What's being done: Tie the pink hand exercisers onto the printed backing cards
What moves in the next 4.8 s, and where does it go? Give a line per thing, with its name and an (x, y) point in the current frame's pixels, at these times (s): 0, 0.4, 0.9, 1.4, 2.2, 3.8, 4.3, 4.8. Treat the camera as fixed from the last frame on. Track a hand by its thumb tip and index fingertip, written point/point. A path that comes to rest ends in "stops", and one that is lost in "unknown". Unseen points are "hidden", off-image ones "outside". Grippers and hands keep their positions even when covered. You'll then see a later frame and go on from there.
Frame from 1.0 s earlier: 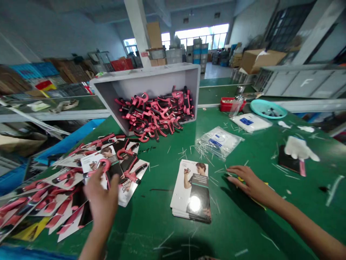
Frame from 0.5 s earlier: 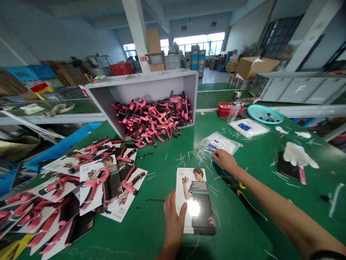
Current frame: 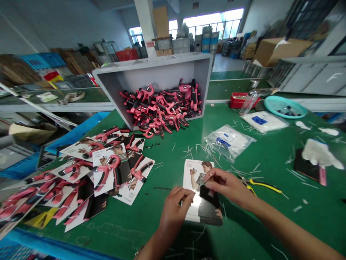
printed backing card: (201, 191) (201, 191) (183, 163) (181, 205) (185, 197) (182, 213) (180, 210) (181, 210)
white zip tie: (207, 180) (204, 186) (202, 186) (200, 185) (208, 193) (190, 199) (187, 199) (186, 197)
left hand: (193, 196)/(195, 199) (187, 193)/(184, 182) (181, 192)/(179, 181) (168, 212)/(166, 201) (174, 197)/(172, 188) (172, 239)/(187, 226) (177, 208)/(181, 206) (176, 214)/(178, 201)

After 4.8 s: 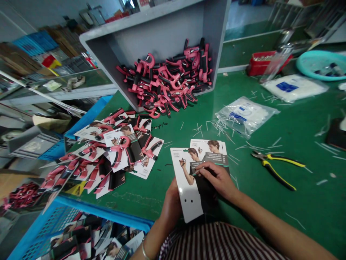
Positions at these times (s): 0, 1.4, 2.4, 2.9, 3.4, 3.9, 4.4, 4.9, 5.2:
printed backing card: (194, 183) (197, 167) (199, 164) (196, 169) (203, 183) (205, 183) (205, 188) (207, 194) (208, 196)
white zip tie: hidden (230, 135) (233, 154) (223, 156) (224, 160) (219, 162) (219, 160) (206, 162) (205, 167)
left hand: (189, 186)/(190, 175) (192, 167)/(190, 161) (182, 162)/(182, 156) (178, 168)/(178, 160) (190, 170)/(192, 162) (193, 169)/(196, 160) (195, 170)/(196, 168) (187, 179)/(192, 179) (193, 179)/(201, 180)
right hand: (202, 170)/(197, 169) (234, 140)/(229, 140) (235, 151)/(235, 154) (224, 159)/(222, 162) (208, 163)/(206, 166) (204, 165)/(198, 165) (203, 167)/(202, 168) (200, 166)/(201, 168) (202, 170)/(200, 169)

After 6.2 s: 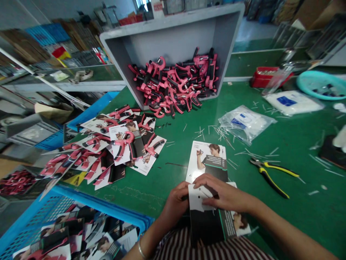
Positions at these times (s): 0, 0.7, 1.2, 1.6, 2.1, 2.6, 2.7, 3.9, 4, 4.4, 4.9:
printed backing card: (214, 214) (215, 210) (201, 167) (201, 169) (201, 173) (202, 174) (202, 174) (202, 172) (202, 173) (202, 172) (198, 168)
pink and black hand exerciser: hidden hidden (179, 103) (177, 100) (196, 149) (202, 170) (202, 171) (205, 168) (205, 168) (205, 168) (201, 166)
white zip tie: (205, 194) (197, 187) (203, 181) (201, 182) (199, 183) hidden hidden hidden hidden hidden hidden
left hand: (196, 198)/(202, 196) (198, 184)/(196, 182) (193, 180)/(189, 167) unknown
right hand: (205, 203)/(195, 189) (205, 193)/(204, 194) (190, 118)/(189, 117) (168, 108)/(170, 108) (218, 156)/(211, 158) (215, 178)/(212, 177) (213, 179)/(209, 179) (206, 169)/(209, 175) (206, 168)/(209, 175) (205, 166)/(206, 172) (206, 167)/(204, 167)

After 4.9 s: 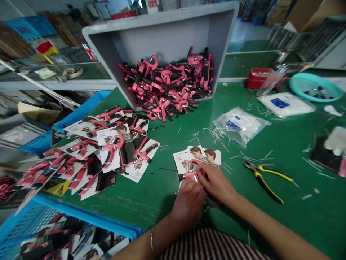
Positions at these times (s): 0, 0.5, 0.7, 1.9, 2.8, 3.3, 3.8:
yellow and black cutting pliers: (263, 176) (263, 176) (263, 176) (263, 176) (263, 176) (263, 176) (243, 193)
left hand: (204, 193)/(206, 195) (190, 198)/(188, 197) (184, 197)/(187, 194) (192, 196)/(192, 197) (195, 202)/(192, 191) (175, 186)/(178, 181) (186, 183)/(185, 174)
right hand: (200, 173)/(198, 174) (200, 197)/(201, 198) (198, 194)/(200, 197) (198, 194)/(202, 198) (197, 198)/(196, 200) (242, 187)/(244, 174) (251, 200)/(238, 201)

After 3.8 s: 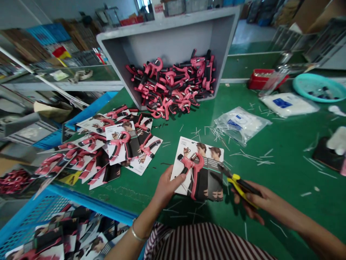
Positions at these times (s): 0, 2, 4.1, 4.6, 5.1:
yellow and black cutting pliers: (239, 185) hidden hidden hidden (238, 174)
printed backing card: (190, 169) (196, 168) (121, 122) stops
pink and black hand exerciser: (192, 169) (197, 167) (123, 120) stops
stack of printed backing cards: (212, 173) (212, 173) (207, 164) (208, 167) (219, 204)
left hand: (185, 175)/(184, 168) (188, 171)/(188, 165) (194, 187)/(187, 171) (199, 191)/(191, 176) (217, 213)/(207, 195)

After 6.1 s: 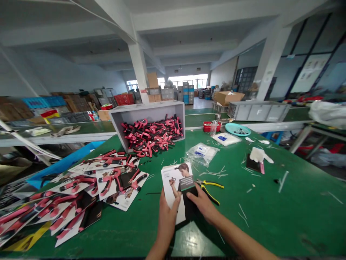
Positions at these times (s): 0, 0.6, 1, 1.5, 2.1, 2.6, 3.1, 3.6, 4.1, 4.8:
printed backing card: hidden (183, 190) (180, 187) (180, 187) (180, 187) (180, 187) (179, 193) (171, 194) (175, 191) (179, 194)
white zip tie: hidden hidden (192, 155) (190, 167) (185, 192) (189, 185) (180, 159) (189, 182) (192, 183) (183, 188)
left hand: (178, 195)/(169, 183) (176, 195)/(168, 187) (175, 196)/(167, 187) (180, 191)/(182, 192) (179, 199)/(180, 202) (180, 196)/(181, 200) (172, 195)/(167, 187) (161, 190)/(165, 189) (172, 193)/(173, 192) (171, 205)/(177, 204)
right hand: (188, 192)/(186, 182) (200, 161)/(198, 163) (194, 153)/(193, 155) (183, 189)/(183, 193) (184, 194)/(185, 198) (184, 184)/(187, 191) (182, 155)/(183, 157) (182, 185)/(181, 186) (184, 186)/(181, 187) (182, 188)/(180, 190)

